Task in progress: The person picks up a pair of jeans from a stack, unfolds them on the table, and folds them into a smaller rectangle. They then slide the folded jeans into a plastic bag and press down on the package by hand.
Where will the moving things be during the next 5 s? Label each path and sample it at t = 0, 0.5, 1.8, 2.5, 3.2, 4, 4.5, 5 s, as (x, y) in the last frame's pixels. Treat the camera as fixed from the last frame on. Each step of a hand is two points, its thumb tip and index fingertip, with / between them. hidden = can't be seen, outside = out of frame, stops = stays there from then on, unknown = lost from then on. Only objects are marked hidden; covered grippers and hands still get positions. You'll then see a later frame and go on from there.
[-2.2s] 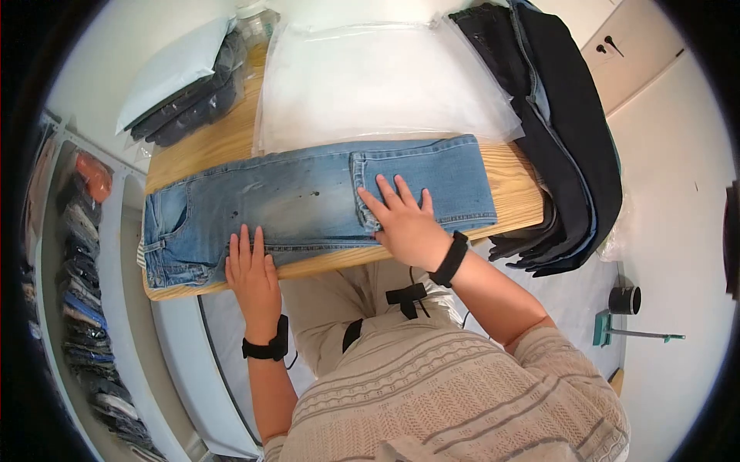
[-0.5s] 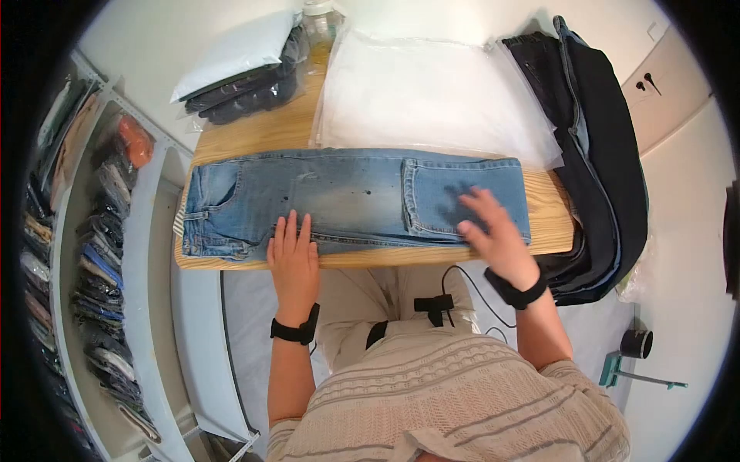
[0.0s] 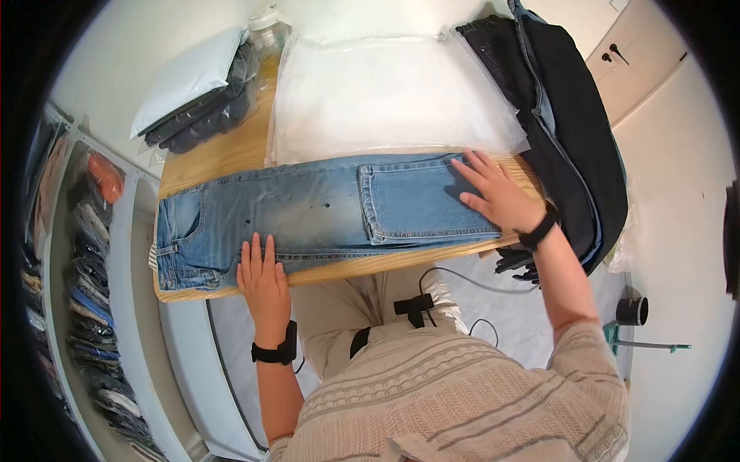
light blue jeans: (324, 214) (325, 214) (324, 213) (343, 215) (334, 216) (319, 219) (323, 218) (336, 214)
right hand: (464, 195)/(460, 159) (422, 269)/(412, 227) (491, 214)/(487, 208) (500, 216)/(517, 193) (413, 237)/(422, 209) (353, 243)/(350, 210) (464, 236)/(455, 190) (491, 226)/(483, 189)

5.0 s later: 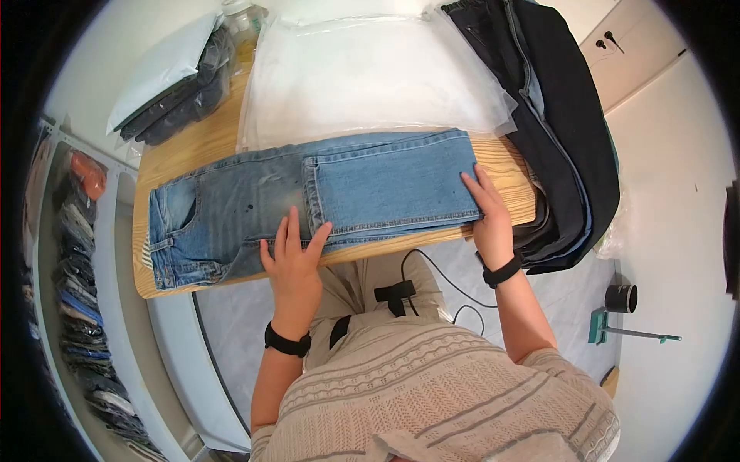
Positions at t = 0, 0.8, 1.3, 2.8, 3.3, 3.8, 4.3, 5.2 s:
light blue jeans: (312, 201) (317, 195) (305, 202) (281, 208) (314, 200) (316, 200) (321, 200) (304, 206)
left hand: (301, 258)/(324, 224) (302, 260)/(323, 227) (303, 255)/(323, 225) (179, 287)/(176, 279) (320, 261)/(317, 230) (323, 259)/(314, 231) (324, 261)/(315, 232) (306, 274)/(295, 244)
right hand: (477, 212)/(468, 173) (459, 146)/(451, 138) (402, 221)/(382, 192) (315, 256)/(309, 222) (320, 256)/(314, 221) (456, 212)/(462, 177) (457, 151)/(452, 146) (327, 264)/(314, 228)

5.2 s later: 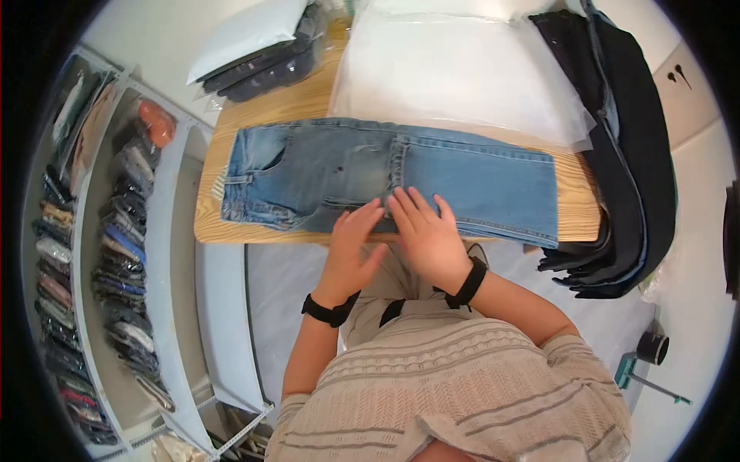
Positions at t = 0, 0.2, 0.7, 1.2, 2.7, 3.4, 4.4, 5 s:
light blue jeans: (390, 179) (383, 177) (385, 175) (385, 175) (482, 184) (474, 183) (470, 194) (429, 210)
left hand: (379, 245)/(375, 213) (272, 238)/(238, 234) (302, 217)/(254, 213) (303, 200)/(248, 208) (393, 224)/(418, 192) (386, 222)/(420, 197) (379, 215)/(389, 189) (362, 259)/(334, 210)

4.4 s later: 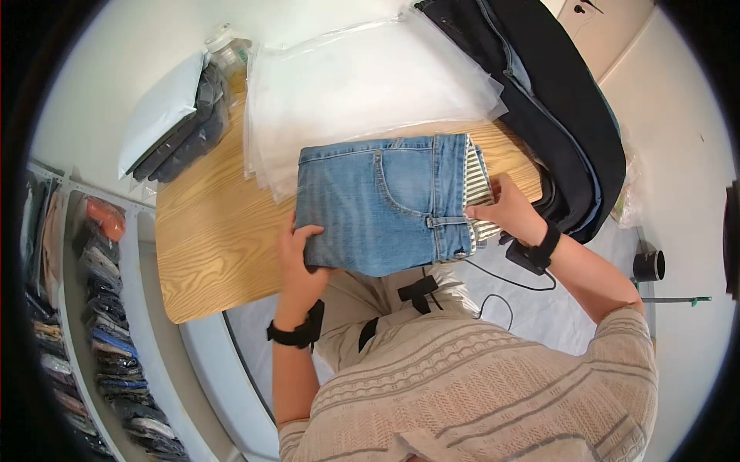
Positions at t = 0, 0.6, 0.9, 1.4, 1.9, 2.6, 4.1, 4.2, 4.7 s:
light blue jeans: (391, 204) (351, 236) (351, 246) (372, 218) (366, 230) (395, 233) (402, 212) stops
clear plastic bag: hidden hidden hidden hidden hidden hidden (379, 71) (391, 68) (403, 170)
left hand: (313, 253)/(312, 227) (306, 301)/(271, 263) (300, 307)/(271, 280) (311, 281)/(292, 244) (304, 265)/(291, 240) (317, 301)/(295, 266) (255, 110)/(251, 122) (278, 123)/(266, 137) (335, 266)/(321, 200)
right hand: (468, 212)/(482, 196) (452, 228)/(440, 194) (453, 238)/(442, 207) (454, 192)/(444, 183) (455, 223)/(443, 195) (501, 228)/(502, 200) (482, 206)/(472, 186) stops

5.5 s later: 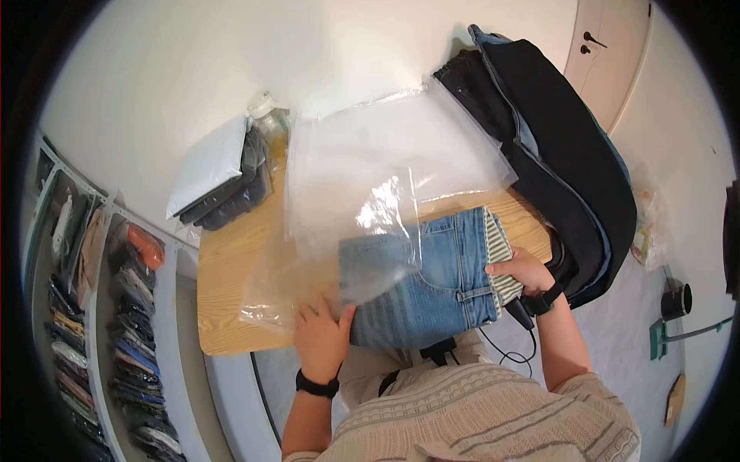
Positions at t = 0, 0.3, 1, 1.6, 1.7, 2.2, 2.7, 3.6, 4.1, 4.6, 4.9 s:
light blue jeans: (421, 281) (465, 276) (539, 226) (409, 281) (409, 280) (404, 281) (433, 268) (605, 239) (577, 254) (490, 291) (460, 310)
clear plastic bag: (341, 243) (355, 247) (372, 258) (385, 231) (385, 231) (385, 231) (385, 231) (400, 251) (408, 245) (389, 240) (405, 214)
left hand: (351, 309)/(318, 295) (357, 300)/(331, 284) (392, 334)/(379, 311) (362, 351)/(351, 320) (363, 352)/(351, 320) (341, 323)/(342, 307) (436, 336)/(442, 309) (376, 330)/(377, 318) (380, 311)/(389, 297) (371, 299)/(394, 268) (372, 287)/(388, 241)
right hand: (487, 270)/(481, 256) (534, 275)/(526, 257) (629, 244)/(613, 207) (479, 258)/(471, 251) (476, 257)/(467, 252) (470, 267)/(458, 254) (459, 276)/(449, 264) (633, 259)/(617, 243) (609, 272)/(589, 255) (508, 319)/(513, 280) (483, 337)/(482, 299)

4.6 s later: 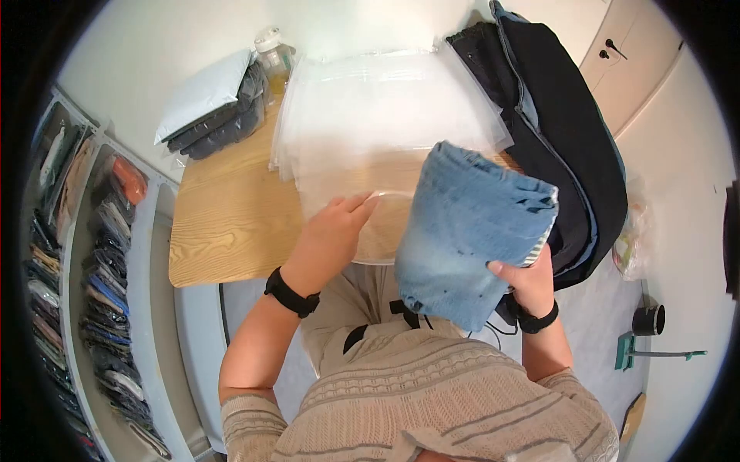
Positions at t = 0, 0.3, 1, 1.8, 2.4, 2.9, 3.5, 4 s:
light blue jeans: (474, 234) (440, 250) (422, 208) (388, 172) (378, 204) (385, 212) (364, 189) (329, 128)
clear plastic bag: (376, 173) (396, 146) (390, 156) (368, 159) (356, 183) (370, 199) (360, 192) (346, 175)
left hand: (348, 228)/(376, 198) (351, 212)/(375, 164) (411, 240)/(452, 204) (410, 274)/(443, 252) (351, 293)/(376, 267) (325, 301)/(302, 268) (331, 314)/(328, 284) (334, 324)/(330, 292)
right hand: (490, 266)/(499, 227) (461, 281)/(465, 241) (439, 228)/(441, 200) (398, 168)/(425, 154) (432, 220)/(428, 199) (431, 261)/(420, 263) (387, 201)/(379, 197) (340, 135)/(339, 135)

